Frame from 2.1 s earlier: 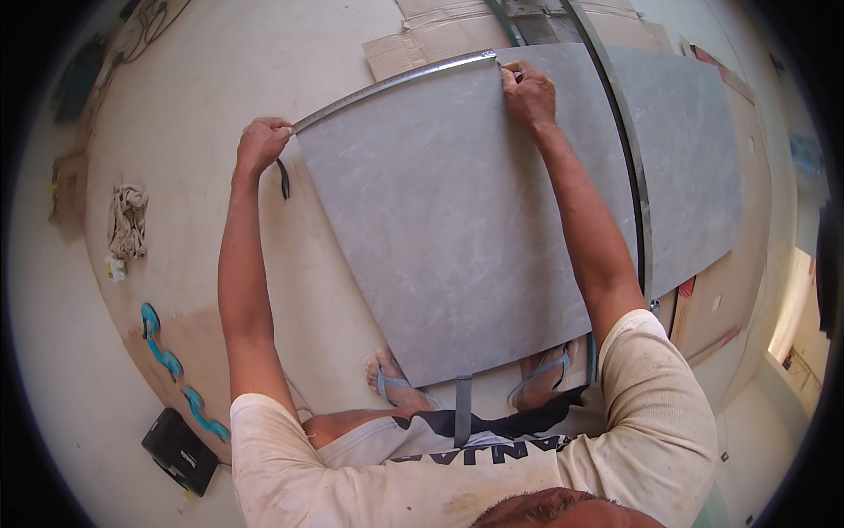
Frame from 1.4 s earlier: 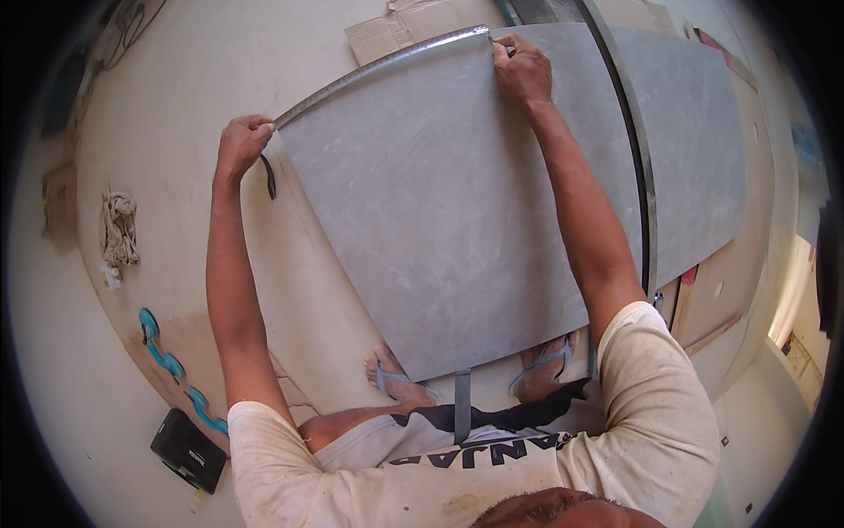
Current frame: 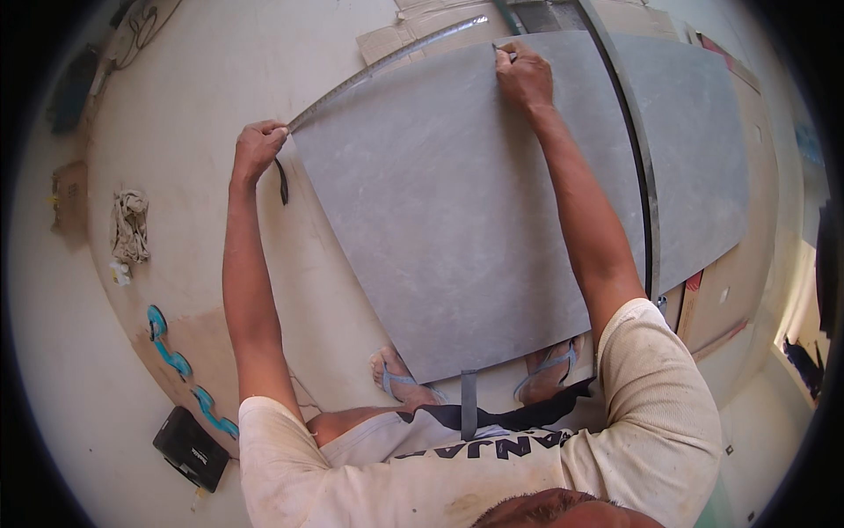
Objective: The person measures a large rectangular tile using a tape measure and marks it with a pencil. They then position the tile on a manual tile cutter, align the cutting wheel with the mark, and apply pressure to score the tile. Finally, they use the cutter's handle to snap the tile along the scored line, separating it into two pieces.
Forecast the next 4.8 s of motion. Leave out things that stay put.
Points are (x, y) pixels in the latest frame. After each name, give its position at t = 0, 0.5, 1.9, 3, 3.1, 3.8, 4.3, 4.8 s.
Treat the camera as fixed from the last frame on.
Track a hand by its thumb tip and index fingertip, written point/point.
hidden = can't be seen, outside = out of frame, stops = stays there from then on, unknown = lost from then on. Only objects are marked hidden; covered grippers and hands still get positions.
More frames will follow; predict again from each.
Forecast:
metal tape measure: (374, 67) (373, 63) (375, 65) (376, 62) (372, 66) (377, 56) (402, 156) (468, 326)
short dark pencil: (496, 49) (499, 58) (497, 54) (491, 43) (488, 44) (605, 179) (638, 213) (604, 232)
left hand: (283, 131)/(286, 133) (282, 130)/(284, 132) (283, 131)/(285, 132) (286, 126)/(288, 126) (282, 128)/(284, 127) (288, 125)/(291, 125) (294, 229)/(295, 228) (386, 357)/(381, 348)
right hand: (503, 55)/(504, 52) (505, 61)/(505, 58) (504, 56)/(505, 55) (499, 48)/(500, 47) (496, 50)/(498, 49) (609, 187)/(611, 180) (646, 226)/(642, 210) (609, 245)/(600, 233)

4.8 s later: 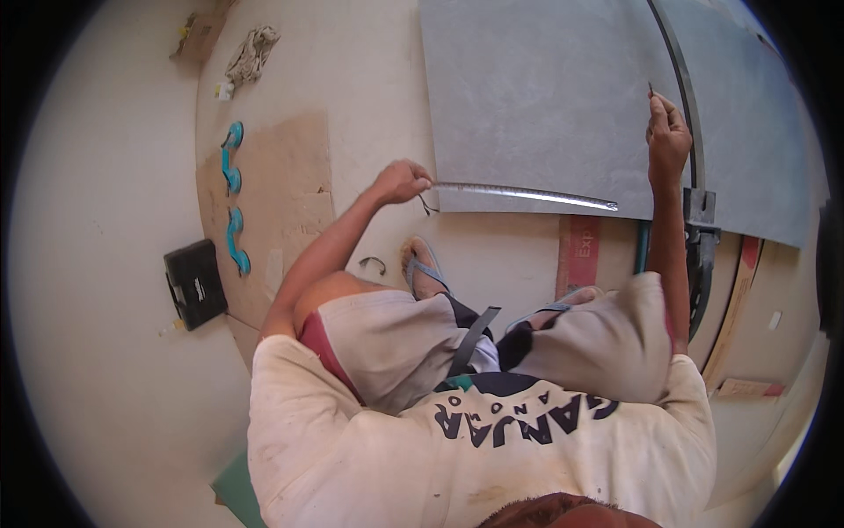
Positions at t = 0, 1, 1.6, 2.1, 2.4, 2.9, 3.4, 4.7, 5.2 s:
metal tape measure: (514, 193) (520, 207) (525, 207) (523, 206) stops
short dark pencil: (650, 91) (641, 206) (629, 222) (617, 222) (616, 220) (616, 214) (614, 220) stops
left hand: (424, 184)/(424, 181) (442, 202)/(445, 200) (437, 203)/(437, 201) (434, 204)/(433, 203) (433, 205)/(431, 204) (429, 203)/(429, 204) stops
right hand: (655, 102)/(649, 97) (645, 215)/(645, 209) (631, 229)/(632, 225) (620, 229)/(621, 223) (617, 228)/(618, 225) (614, 219)/(615, 217) (614, 227)/(616, 223) stops

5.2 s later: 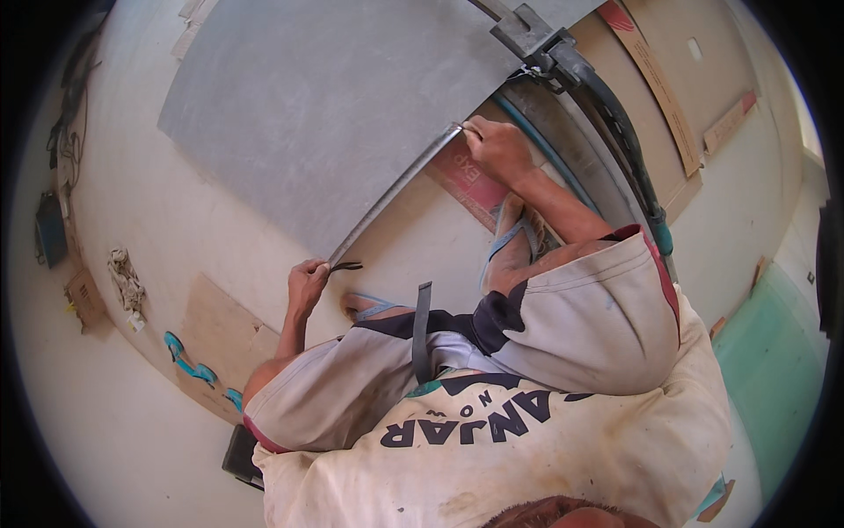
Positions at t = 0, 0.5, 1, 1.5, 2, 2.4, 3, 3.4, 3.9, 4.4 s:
metal tape measure: (390, 194) (393, 196) (391, 195) (359, 188) (253, 271) stops
short dark pencil: (467, 128) (471, 128) (464, 122) (483, 120) (469, 171) (492, 177) (475, 173) (474, 180) stops
large gray rectangular tile: (363, 59) (363, 59) (363, 59) (363, 59) (363, 59) (363, 59) (377, 17) outside outside outside
left hand: (326, 267)/(328, 270) (327, 264)/(330, 265) (329, 265)/(331, 266) (324, 265)/(329, 264) (260, 253)/(255, 256) (257, 207)/(245, 206) (253, 167)/(256, 179) (248, 176)/(245, 194) (248, 163)/(242, 182) (255, 141)/(247, 163)
right hand: (471, 134)/(474, 131) (474, 134)/(476, 132) (471, 127)/(475, 128) (489, 128)/(491, 125) (472, 172)/(476, 170) (501, 180)/(508, 177) (485, 176)/(484, 167) outside (586, 10)/(587, 18) outside

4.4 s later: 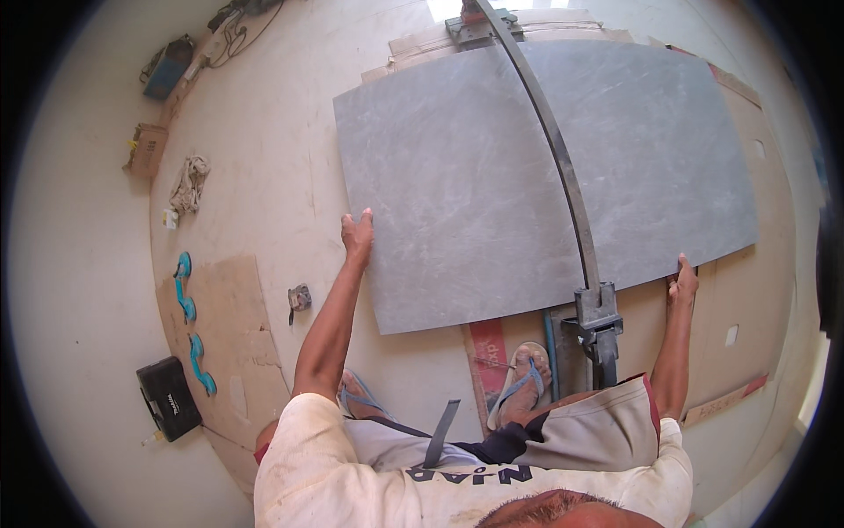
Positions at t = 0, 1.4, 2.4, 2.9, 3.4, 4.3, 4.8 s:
large gray rectangular tile: (554, 174) (554, 165) (552, 167) (561, 193) (561, 192) (560, 179) (560, 171)
left hand: (368, 210)/(350, 216) (392, 195)/(369, 202) (394, 194)/(375, 204) (394, 189)/(375, 202) (393, 187)/(371, 200) (397, 182)/(370, 196) (397, 182)/(369, 193)
right hand: (681, 253)/(679, 256) (699, 235)/(694, 239) (703, 231)/(698, 235) stops

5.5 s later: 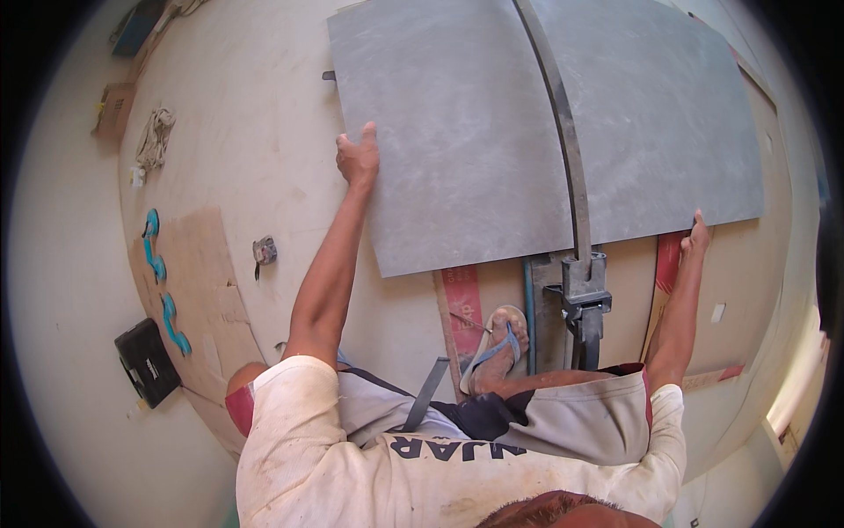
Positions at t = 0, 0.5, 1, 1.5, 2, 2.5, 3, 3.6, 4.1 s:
large gray rectangular tile: (554, 119) (549, 122) (548, 127) (550, 130) (544, 126) (550, 128) (548, 135) (544, 147) (542, 148)
right hand: (698, 207)/(692, 210) (703, 211)/(695, 210) (702, 211)/(694, 209) (701, 208)/(692, 207) (701, 206)/(693, 209) (701, 206)/(693, 204) (703, 232)/(699, 233) (667, 248)/(664, 246) (660, 218)/(658, 214)

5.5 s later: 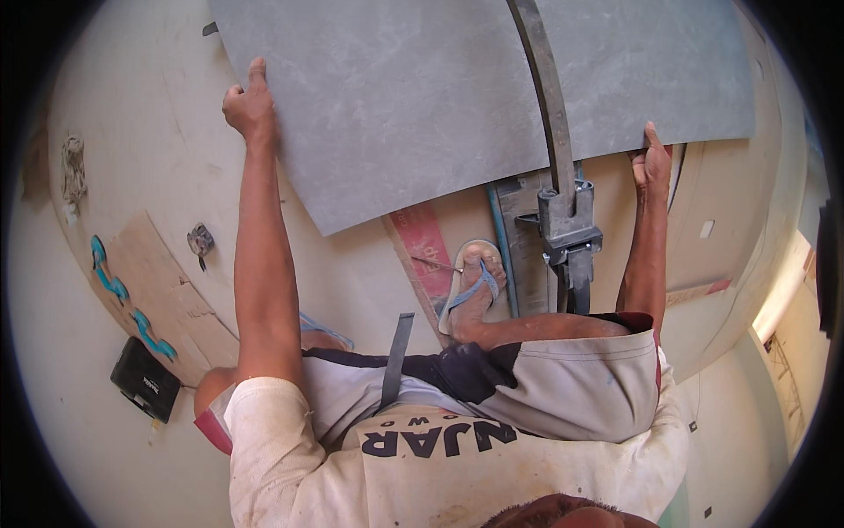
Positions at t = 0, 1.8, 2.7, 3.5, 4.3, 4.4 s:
large gray rectangular tile: (498, 55) (493, 15) (488, 6) (482, 12) (489, 15) (489, 17)
left hand: (261, 60)/(249, 102) (243, 16)/(221, 43) (228, 19)/(233, 35) (222, 23)/(228, 43) (223, 16)/(227, 43) (223, 15)/(228, 42)

